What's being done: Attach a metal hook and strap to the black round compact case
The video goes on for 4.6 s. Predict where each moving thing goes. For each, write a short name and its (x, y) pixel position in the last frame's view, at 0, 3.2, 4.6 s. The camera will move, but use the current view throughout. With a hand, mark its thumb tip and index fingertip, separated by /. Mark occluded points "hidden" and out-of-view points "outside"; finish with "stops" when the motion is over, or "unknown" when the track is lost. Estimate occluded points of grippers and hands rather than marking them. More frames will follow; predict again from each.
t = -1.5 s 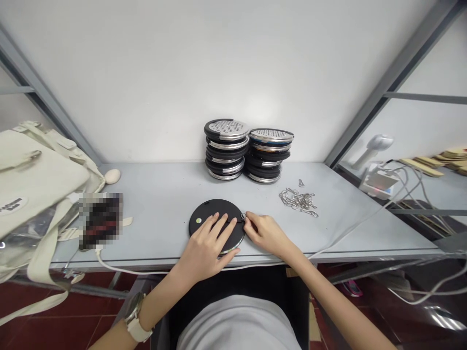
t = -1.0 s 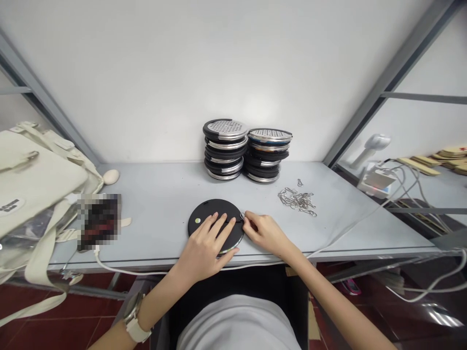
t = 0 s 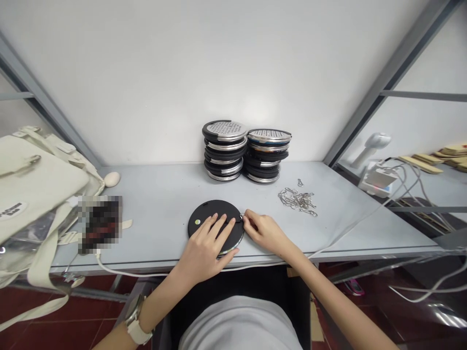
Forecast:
left hand: (234, 249)/(235, 220) (222, 262)/(231, 238) (225, 253)/(236, 228)

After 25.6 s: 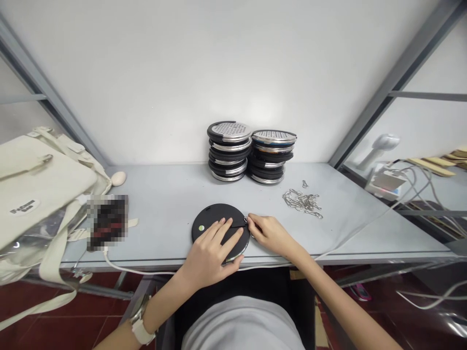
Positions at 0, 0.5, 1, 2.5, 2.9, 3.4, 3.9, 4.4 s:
right hand: (248, 220)/(253, 230) (248, 220)/(251, 231) (248, 220)/(250, 230) (249, 219)/(253, 232) (249, 221)/(256, 232) (249, 221)/(253, 228) (249, 221)/(251, 225) (250, 219)/(245, 219)

